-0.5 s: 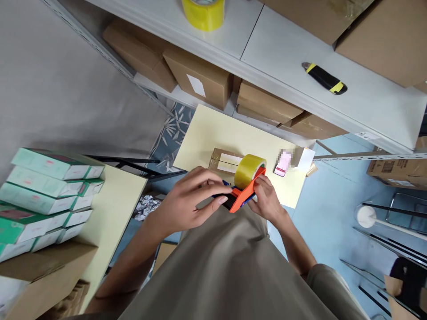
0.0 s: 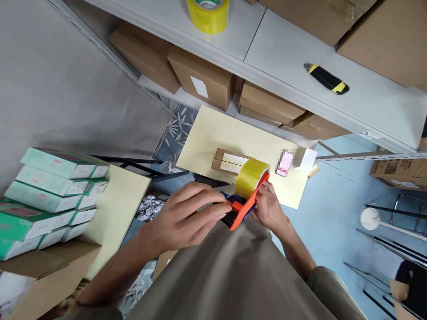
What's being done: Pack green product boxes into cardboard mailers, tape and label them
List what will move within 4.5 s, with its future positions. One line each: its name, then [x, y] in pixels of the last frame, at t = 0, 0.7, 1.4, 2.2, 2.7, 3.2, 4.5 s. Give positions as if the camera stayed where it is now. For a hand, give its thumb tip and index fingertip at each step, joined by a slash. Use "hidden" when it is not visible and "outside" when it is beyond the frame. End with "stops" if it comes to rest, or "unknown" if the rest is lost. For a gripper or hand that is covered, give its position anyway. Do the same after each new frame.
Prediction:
orange and blue tape dispenser: [247, 195] [234, 201] [229, 198] [240, 166] [239, 167] [260, 172] [262, 170]
left hand: [218, 210]/[234, 212] [213, 203]/[217, 211] [201, 196]/[199, 199] [204, 152]/[203, 156] [216, 152]/[214, 147] [225, 151]/[227, 152] [225, 160]/[219, 154]
right hand: [250, 199]/[242, 197] [237, 209]/[235, 202] [228, 217]/[232, 196] [236, 166]/[246, 169] [234, 167]/[245, 170] [255, 173]/[265, 179] [249, 167]/[254, 169]

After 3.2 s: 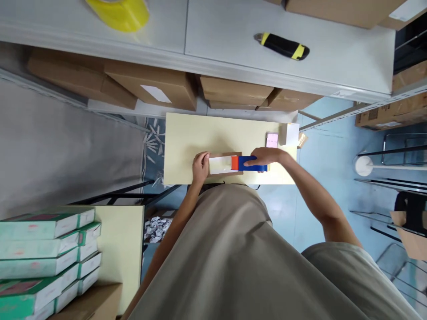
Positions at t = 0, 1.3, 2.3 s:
small cardboard mailer with white label: [225, 164] [220, 164] [201, 151]
left hand: [207, 154]/[210, 154] [210, 162]/[203, 158] [191, 165]/[183, 156]
right hand: [242, 168]/[254, 169] [236, 162]/[243, 161] [222, 166]/[217, 158]

